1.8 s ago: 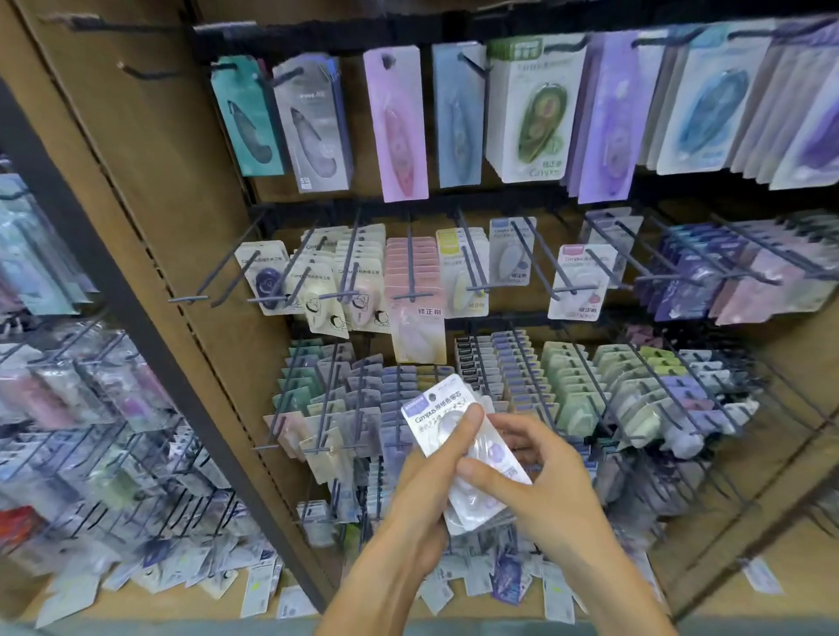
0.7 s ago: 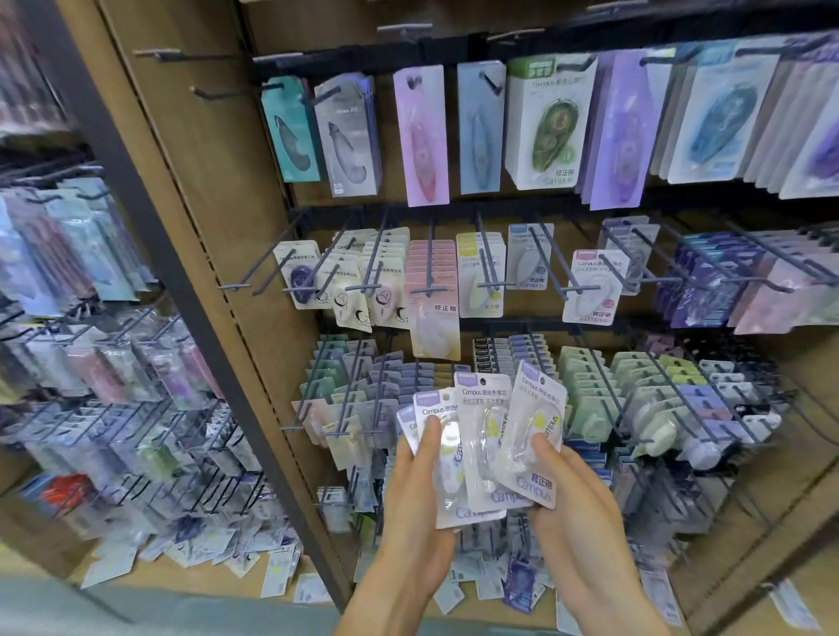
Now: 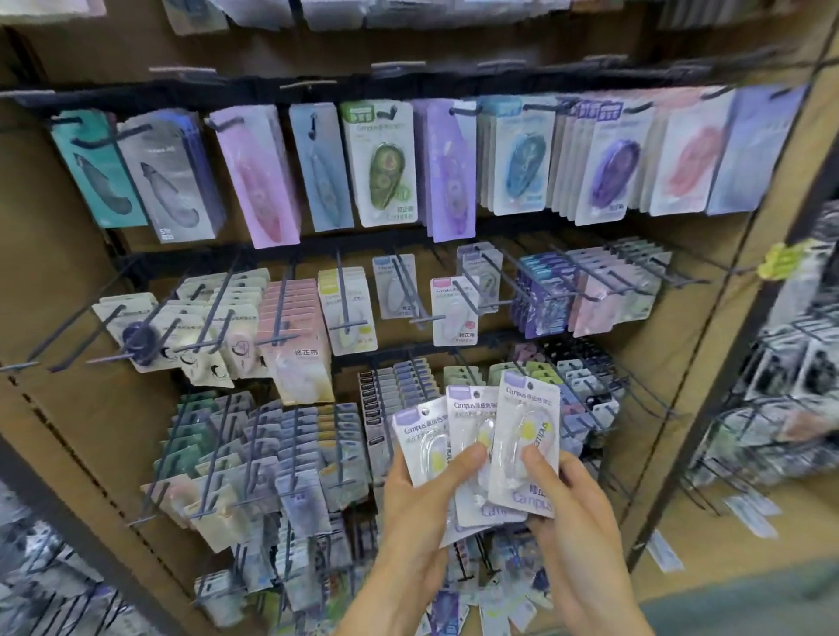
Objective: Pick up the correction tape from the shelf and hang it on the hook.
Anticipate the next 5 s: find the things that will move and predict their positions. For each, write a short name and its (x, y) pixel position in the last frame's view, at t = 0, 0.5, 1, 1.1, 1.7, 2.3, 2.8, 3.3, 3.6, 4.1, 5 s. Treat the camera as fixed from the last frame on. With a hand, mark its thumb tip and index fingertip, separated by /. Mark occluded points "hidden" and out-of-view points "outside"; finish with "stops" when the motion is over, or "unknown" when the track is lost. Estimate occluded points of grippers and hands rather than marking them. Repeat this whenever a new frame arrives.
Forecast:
purple-label Campus correction tape pack: (524, 443) (555, 370) (553, 344) (538, 326) (498, 276) (498, 276) (498, 276) hidden hidden hidden hidden
purple-label Campus correction tape pack: (475, 452) (463, 422) (493, 406) (494, 404) (491, 402) (554, 359) (549, 348) (501, 299) (505, 293) (505, 293) hidden
purple-label Campus correction tape pack: (427, 459) (411, 424) (440, 410) (441, 407) (439, 410) (472, 417) (469, 420) (472, 419) (489, 413) (555, 354) (504, 304)
left hand: (492, 459)/(457, 433) (463, 429)/(444, 405) (492, 411)/(468, 389) (494, 410)/(471, 387) (489, 410)/(470, 388) (484, 391)/(474, 389) (482, 394)/(471, 388) (494, 397)/(475, 388) (512, 400)/(496, 398) (481, 388)/(499, 390) (487, 408)/(495, 394)
right hand: (527, 449)/(517, 437) (553, 384)/(552, 371) (546, 353)/(544, 344) (529, 338)/(528, 336) (513, 352)/(503, 364) (547, 385)/(550, 367) (547, 371)/(550, 352) (493, 317)/(509, 332) (494, 434)/(502, 410) (564, 378)/(563, 366) (501, 323)/(508, 335)

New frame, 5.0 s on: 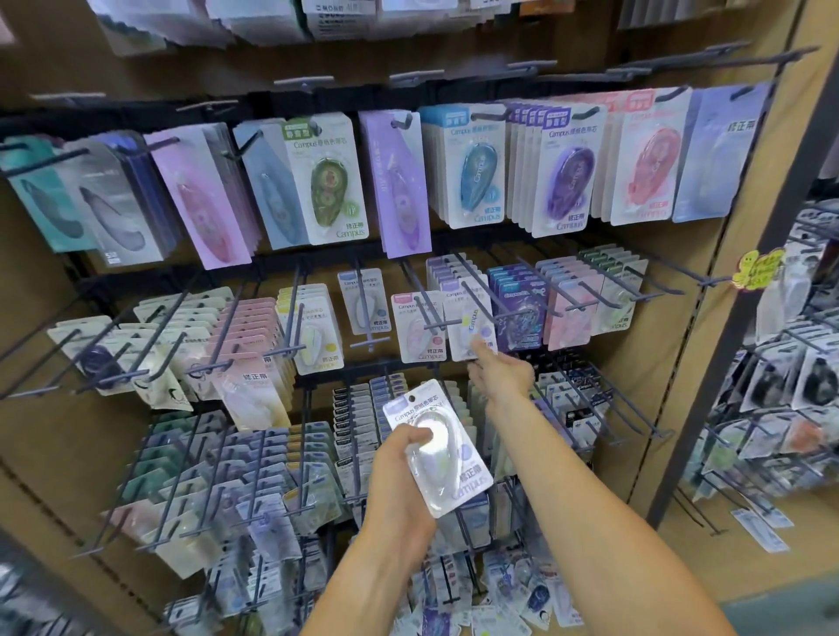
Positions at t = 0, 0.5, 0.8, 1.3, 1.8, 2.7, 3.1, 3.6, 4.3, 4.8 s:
purple-label Campus correction tape pack: (438, 446) (510, 379) (509, 371) (472, 321) stops
blue-label Campus correction tape pack: (665, 565) (665, 565) (665, 565) (665, 565) (665, 565) (665, 565) (665, 565) (665, 565) (707, 528) (746, 516)
blue-label Campus correction tape pack: (775, 515) (775, 515) (775, 515) (775, 515) (775, 515) (775, 515) (775, 515) (775, 515) (759, 500) (771, 521)
left hand: (438, 434)/(448, 418) (508, 388)/(488, 359) (505, 375)/(488, 349) (476, 365)/(461, 343) outside outside outside (758, 556)/(738, 555) (726, 540)/(720, 539) (765, 518)/(746, 516)
right hand: (466, 339)/(475, 351) (515, 395)/(509, 378) (512, 384)/(507, 370) (469, 335)/(474, 344) outside outside outside outside (762, 497)/(772, 503) (770, 511)/(778, 518)

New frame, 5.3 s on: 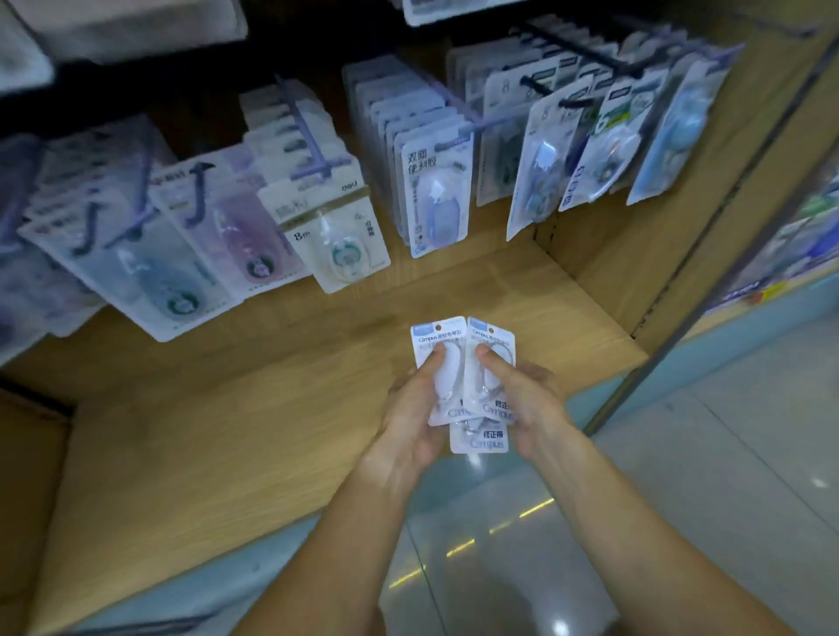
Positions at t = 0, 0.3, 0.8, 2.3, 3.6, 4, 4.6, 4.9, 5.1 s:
blue-label Campus correction tape pack: (440, 367) (593, 247) hidden hidden hidden hidden hidden hidden hidden
blue-label Campus correction tape pack: (478, 428) (787, 548) hidden hidden hidden hidden hidden hidden hidden
blue-label Campus correction tape pack: (490, 370) outside hidden hidden hidden hidden hidden hidden hidden
left hand: (453, 344)/(462, 357) outside/(733, 277) unknown
right hand: (471, 354)/(479, 365) (797, 207)/(786, 255) unknown

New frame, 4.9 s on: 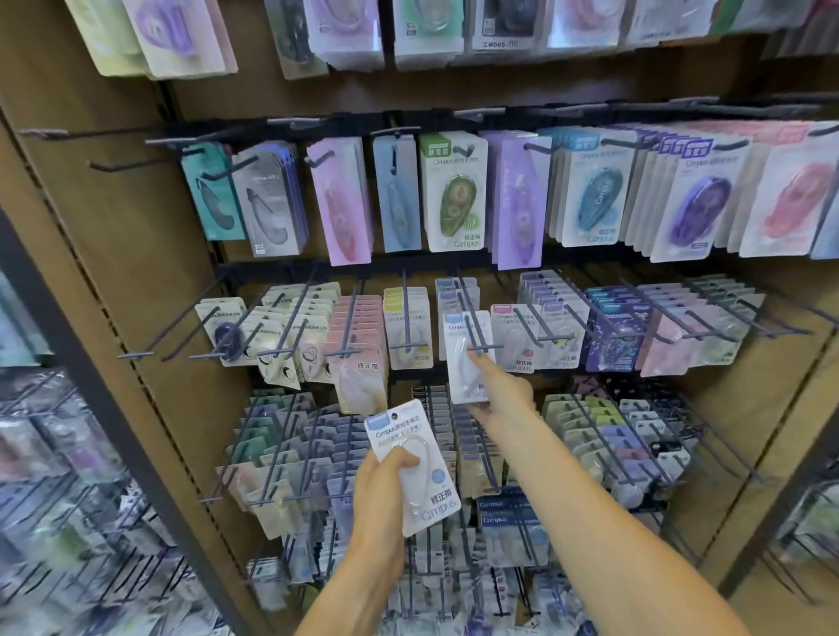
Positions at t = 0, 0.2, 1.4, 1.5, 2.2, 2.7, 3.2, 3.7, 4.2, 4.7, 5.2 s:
blue-label Campus correction tape pack: (469, 354) (460, 329) hidden hidden hidden hidden hidden hidden hidden hidden hidden
blue-label Campus correction tape pack: (413, 467) (415, 470) (468, 353) (463, 340) (463, 344) hidden hidden hidden hidden hidden hidden
cream cartoon correction tape pack: hidden hidden hidden hidden hidden outside outside outside (537, 635) outside outside
left hand: (414, 462)/(415, 438) (415, 468)/(422, 442) (476, 422)/(450, 372) (468, 429)/(445, 380) outside outside outside outside/(525, 631) outside outside outside
right hand: (462, 359)/(473, 372) (498, 356)/(489, 364) (470, 355)/(475, 359) (472, 350)/(485, 350) outside outside outside/(602, 630) outside/(557, 630) outside outside outside

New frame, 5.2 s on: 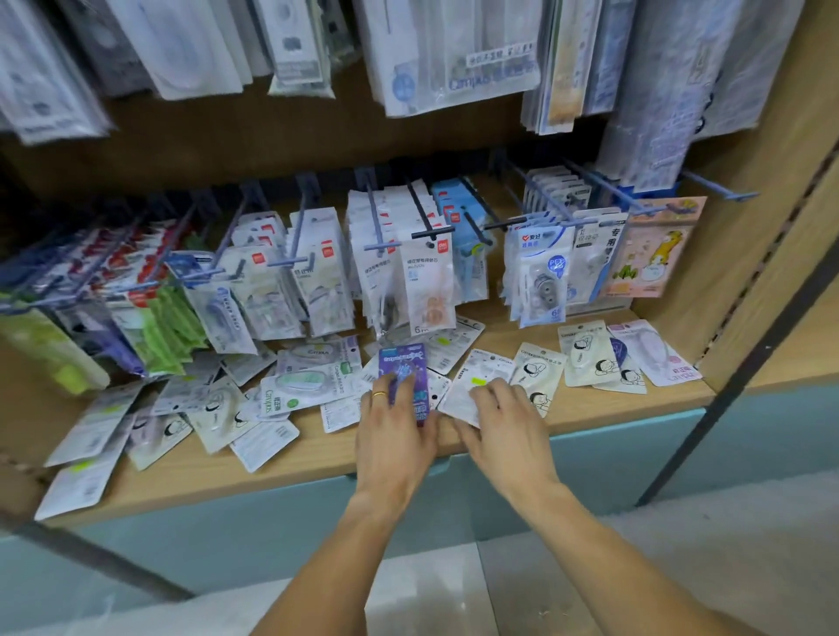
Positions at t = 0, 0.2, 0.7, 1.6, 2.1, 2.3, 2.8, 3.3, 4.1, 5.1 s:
blue-label Campus correction tape pack: (475, 384) (499, 368) (504, 388) stops
purple patterned correction tape pack: (404, 378) (396, 381) (375, 395) (377, 395) (383, 394) (386, 393) (401, 347) stops
purple patterned correction tape pack: (437, 388) (437, 388) (415, 389) (395, 375) stops
cream cartoon pack with pink tape: (452, 342) (452, 342) (452, 342) (444, 342) (483, 339) (474, 350) stops
green Campus correction tape pack: (304, 386) (304, 386) (304, 386) (304, 386) (304, 386) (304, 386) (296, 389) (335, 446) (413, 377) (411, 390)
yellow Campus correction tape pack: (342, 412) (342, 412) (342, 412) (342, 412) (342, 412) (342, 412) (342, 412) (342, 412) (342, 412) (369, 409)
cream cartoon pack with navy tape: (264, 442) (264, 442) (264, 442) (264, 442) (264, 442) (264, 442) (264, 442) (264, 442) (255, 445) (285, 451)
left hand: (432, 414)/(408, 381) (416, 421)/(396, 387) (392, 432)/(376, 402) (413, 433)/(409, 404) (415, 433)/(418, 399) (414, 436)/(413, 391) (269, 455)/(250, 427) (231, 471)/(232, 446) (245, 472)/(244, 453) (285, 470)/(248, 463)
right hand: (459, 425)/(479, 404) (498, 394)/(513, 366) (418, 385)/(454, 382) (449, 373)/(443, 357) (476, 360)/(481, 360) (457, 369)/(476, 380) (298, 429)/(292, 370) (348, 464)/(309, 426) (358, 407)/(366, 386) (381, 419)/(383, 418)

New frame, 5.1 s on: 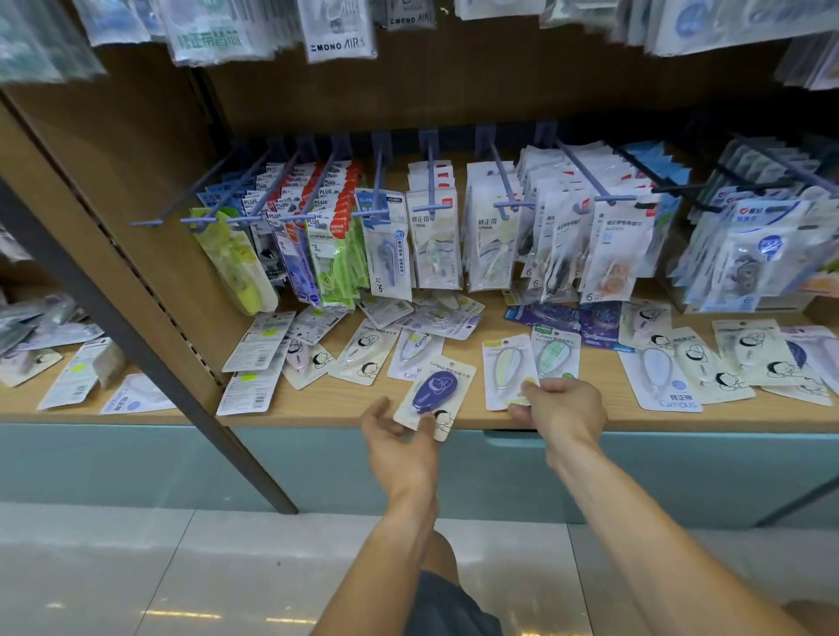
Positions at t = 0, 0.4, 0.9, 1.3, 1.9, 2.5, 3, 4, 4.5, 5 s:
cream cartoon pack with navy tape: (435, 396) (454, 375) stops
bright pink correction tape pack: (385, 309) (385, 309) (382, 312) (393, 330) (414, 362) (387, 361) (388, 373) stops
blue-label Campus correction tape pack: (316, 323) (316, 323) (316, 323) (328, 320) (332, 365) stops
pink-label Campus correction tape pack: (250, 388) (250, 388) (250, 388) (250, 388) (250, 388) (249, 384) (249, 382) (267, 403) (259, 413) (473, 419)
pink-label Campus correction tape pack: (260, 341) (260, 341) (260, 341) (260, 341) (260, 341) (260, 341) (266, 339) (325, 390) (306, 412) (530, 413)
left hand: (429, 414)/(395, 401) (430, 378)/(406, 376) (342, 365)/(333, 358) (342, 344)/(319, 341) (323, 398)/(320, 375) (280, 402)/(271, 387) (250, 416)/(246, 415) (235, 430)/(235, 429) (268, 442)/(273, 426) (522, 429)/(517, 415)
right hand: (529, 383)/(534, 382) (516, 378)/(526, 376) (372, 353)/(380, 332) (358, 335)/(381, 322) (440, 378)/(430, 358) (375, 410)/(369, 394) (284, 381)/(263, 355) (336, 401)/(340, 408) (294, 447)/(314, 425) (522, 461)/(541, 437)

